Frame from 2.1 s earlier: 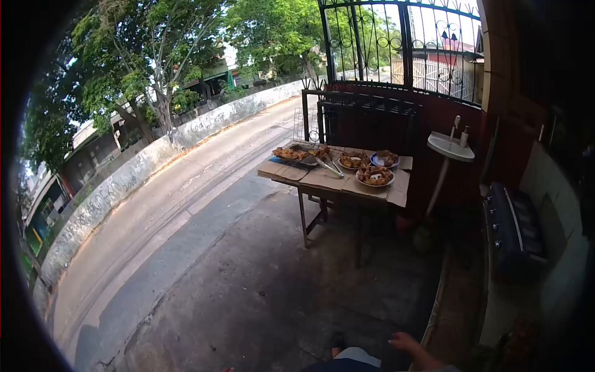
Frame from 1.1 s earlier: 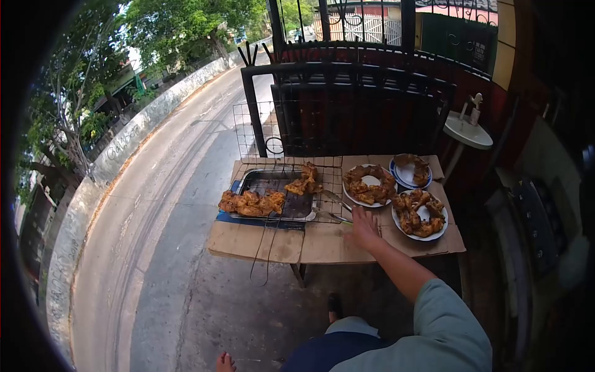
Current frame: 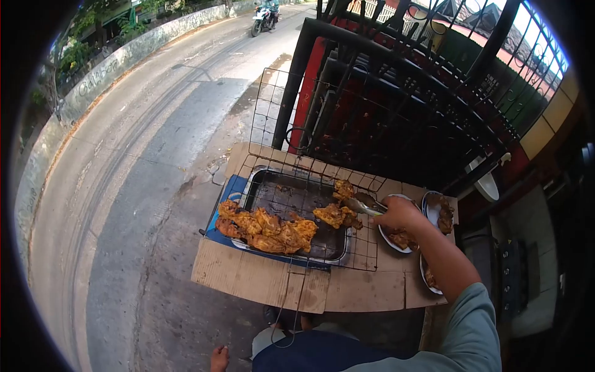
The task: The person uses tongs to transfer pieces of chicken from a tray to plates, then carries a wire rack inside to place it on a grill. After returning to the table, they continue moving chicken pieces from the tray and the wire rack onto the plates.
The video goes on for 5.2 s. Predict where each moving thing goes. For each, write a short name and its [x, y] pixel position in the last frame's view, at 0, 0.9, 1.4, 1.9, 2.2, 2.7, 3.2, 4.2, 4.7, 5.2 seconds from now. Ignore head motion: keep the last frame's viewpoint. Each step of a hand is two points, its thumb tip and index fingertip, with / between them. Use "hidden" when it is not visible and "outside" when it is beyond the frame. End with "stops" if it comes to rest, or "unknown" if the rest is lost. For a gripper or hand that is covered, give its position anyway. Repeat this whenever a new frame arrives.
metal tongs with green grips: [365, 205] [398, 216] [403, 223] [406, 239] [457, 230] [475, 216] [461, 223] [443, 219] [335, 238] [335, 237]
browned chicken piece: [344, 191] [367, 187] [365, 210] [368, 223] [430, 213] [454, 208] [442, 218] stops
thin metal skewer-like utensil: hidden hidden [254, 356] hidden hidden hidden hidden [275, 355] [249, 361] [242, 351]
left hand: [226, 348]/[222, 346] [227, 351]/[225, 348] [243, 355]/[237, 350] [238, 360]/[233, 357] [243, 345]/[237, 343] [264, 357]/[257, 351] [272, 360]/[267, 351] [274, 354]/[264, 353] [260, 363]/[255, 364] [242, 349]/[236, 349]
right hand: [373, 221]/[386, 206] [406, 224]/[397, 222] [417, 237]/[416, 217] [419, 250]/[420, 231] [465, 243]/[468, 226] [482, 227]/[482, 216] [470, 234]/[472, 223] [451, 231]/[453, 212] [352, 250]/[350, 243] [340, 252]/[343, 233]

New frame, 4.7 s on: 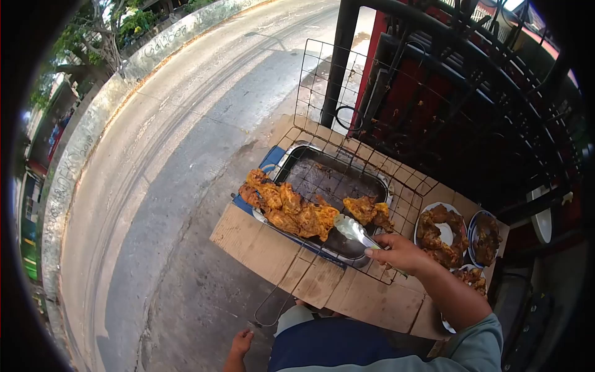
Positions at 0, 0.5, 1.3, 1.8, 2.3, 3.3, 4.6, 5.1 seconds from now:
metal tongs with green grips: [359, 235] [356, 234] [380, 241] [376, 250] [370, 243] [510, 277] hidden hidden
orange marinated chicken piece: [324, 217] [324, 217] [347, 226] [347, 226] [348, 219] [500, 255] [473, 308] [473, 308]
squarish golden chicken piece: [311, 222] [311, 222] [327, 223] stops
thin metal skewer-like utensil: [244, 327] [242, 316] [241, 318] [243, 319] [242, 318] hidden hidden hidden
left hand: [253, 333]/[249, 331] [241, 314]/[238, 313] [243, 321]/[239, 318] [245, 320]/[241, 319] [243, 319]/[240, 317] [262, 317]/[261, 312] unknown
right hand: [367, 255]/[372, 245] [353, 254]/[367, 233] [381, 262]/[393, 237] [375, 273]/[387, 254] [370, 265]/[379, 252] [512, 295]/[509, 285] unknown

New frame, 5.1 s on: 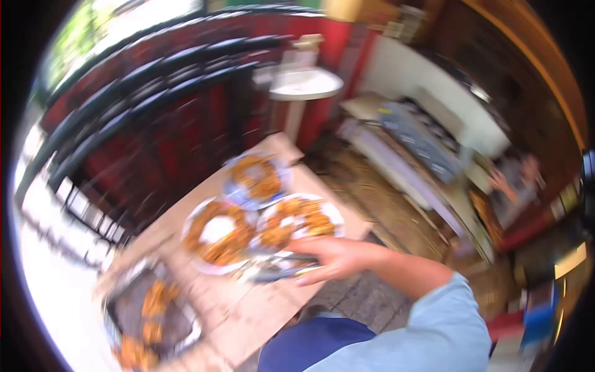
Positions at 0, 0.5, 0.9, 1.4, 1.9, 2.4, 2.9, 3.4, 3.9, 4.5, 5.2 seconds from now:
metal tongs with green grips: hidden [192, 316] [171, 329] [177, 329] [178, 328] [174, 327] [219, 223] [221, 221] [227, 224] [215, 229] [142, 337]
squarish golden chicken piece: [152, 332] [152, 332] [152, 332] [152, 332] [152, 332] [153, 324] [191, 225] [196, 232] stops

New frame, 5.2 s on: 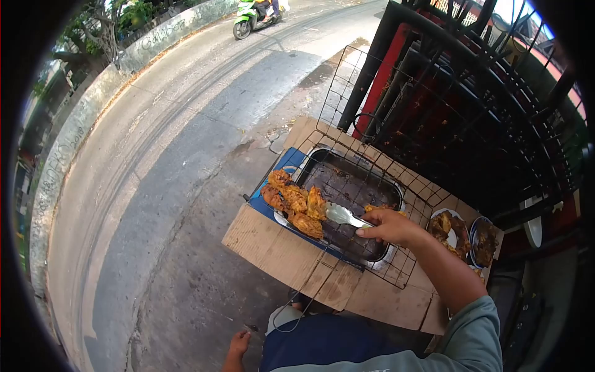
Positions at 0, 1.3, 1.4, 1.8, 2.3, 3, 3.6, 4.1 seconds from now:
metal tongs with green grips: [349, 218] [497, 262] [493, 260] [478, 263] [474, 263] [472, 262] [347, 228] [343, 231]
golden chicken chunk: [316, 203] [481, 253] [476, 252] [459, 258] [454, 256] stops
thin metal skewer-like utensil: [244, 325] [257, 327] [259, 327] [266, 330] [275, 333] [258, 327] [243, 322] [242, 321]
left hand: [250, 333]/[246, 332] [261, 331]/[260, 322] [263, 338]/[262, 328] [271, 349]/[266, 344] [274, 336]/[266, 334] [258, 325]/[251, 323] [248, 331]/[244, 330] [247, 332]/[243, 331]
right hand: [359, 234]/[364, 222] [503, 276]/[500, 269] [500, 272]/[497, 266] [486, 275]/[481, 271] [479, 274]/[479, 270] [475, 279]/[482, 263] [359, 249]/[361, 219] [360, 246]/[360, 218]

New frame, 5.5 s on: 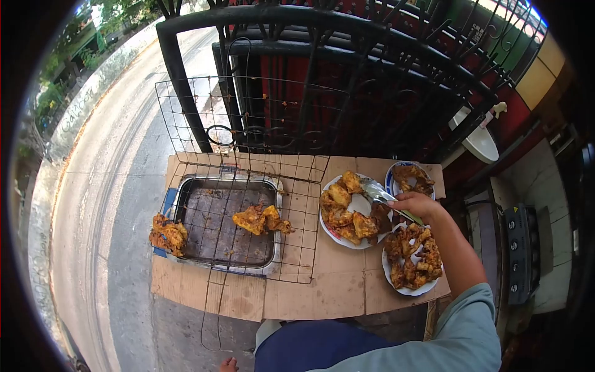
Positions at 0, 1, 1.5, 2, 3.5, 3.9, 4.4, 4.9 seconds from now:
metal tongs with green grips: [384, 197] [386, 200] [379, 194] [243, 226] [209, 201] [441, 243] [464, 255] [442, 246]
orange chicken wing: [174, 233] [174, 233] [174, 233] [174, 233] [190, 194] [399, 225] [435, 272] [413, 271]
left hand: [238, 361]/[235, 351] [234, 357]/[231, 356] [235, 358]/[232, 356] [233, 359]/[232, 359] [217, 357]/[217, 356] [224, 345]/[222, 341] [254, 347]/[249, 344] [266, 367]/[260, 366]
right hand: [388, 203]/[389, 209] [395, 211]/[399, 207] [389, 209]/[393, 193] [273, 240]/[266, 205] [222, 216]/[222, 193] [455, 264]/[455, 239] [479, 246]/[470, 243] [465, 237]/[455, 234]

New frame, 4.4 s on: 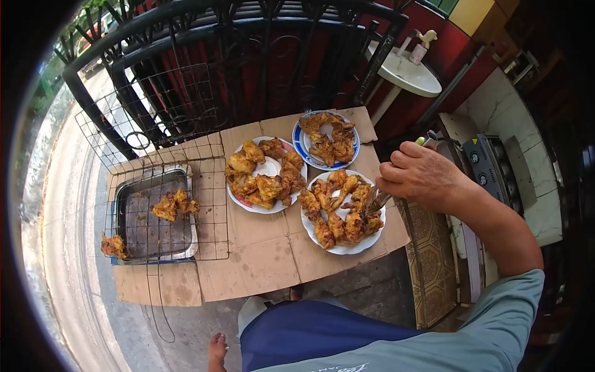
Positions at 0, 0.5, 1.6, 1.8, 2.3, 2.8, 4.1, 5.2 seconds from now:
metal tongs with green grips: [383, 195] [349, 189] [360, 177] [363, 172] [254, 185] [102, 236] [303, 168] [353, 177]
orange chicken wing: [354, 223] [326, 226] [336, 227] stops
reddish-orange chicken piece: [114, 245] [114, 245] [114, 245] [114, 245] [114, 245] [114, 245] [270, 165] [330, 190]
thin metal skewer-like utensil: hidden hidden hidden hidden [217, 354] [206, 356] hidden hidden
left hand: [223, 335]/[220, 334] [240, 354]/[237, 354] [240, 357]/[236, 356] [236, 356]/[232, 356] [220, 352]/[218, 353] [209, 362]/[211, 363] [201, 348]/[199, 341] [244, 357]/[241, 352]
right hand: [404, 181]/[389, 179] [379, 173]/[364, 171] [386, 181]/[379, 164] [389, 181]/[383, 163] [285, 200]/[264, 164] [108, 237]/[105, 221] [329, 184]/[322, 157] [374, 166]/[358, 164]

